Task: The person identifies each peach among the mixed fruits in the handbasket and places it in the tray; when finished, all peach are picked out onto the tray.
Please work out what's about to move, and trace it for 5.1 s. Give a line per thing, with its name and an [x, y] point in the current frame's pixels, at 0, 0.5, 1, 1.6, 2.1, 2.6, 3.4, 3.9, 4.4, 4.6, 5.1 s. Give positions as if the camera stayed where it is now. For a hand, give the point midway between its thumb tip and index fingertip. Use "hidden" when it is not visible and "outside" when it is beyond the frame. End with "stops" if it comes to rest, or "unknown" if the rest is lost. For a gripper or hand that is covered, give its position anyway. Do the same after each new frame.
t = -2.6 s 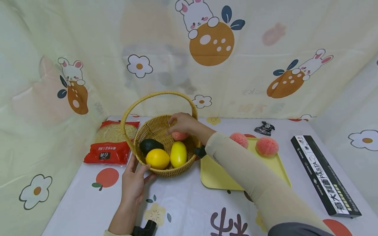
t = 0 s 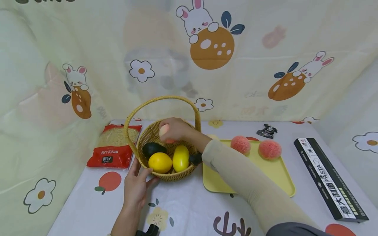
pink and cream peach: [167, 134] [178, 138] [208, 143] [254, 161] [243, 161] [221, 167] [215, 171] [216, 172] [214, 170] stops
right hand: [168, 135] [179, 141] [207, 146] [250, 160] [240, 163] [221, 168] [215, 173] [217, 171] [222, 169] [225, 169] [250, 169]

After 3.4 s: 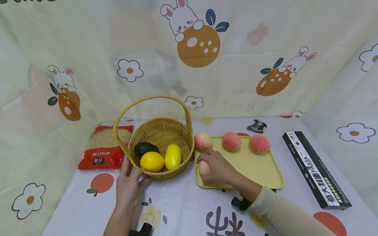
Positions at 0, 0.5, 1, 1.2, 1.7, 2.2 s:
right hand: [206, 170] [208, 168] [213, 165] [216, 165] [239, 164] [264, 173]

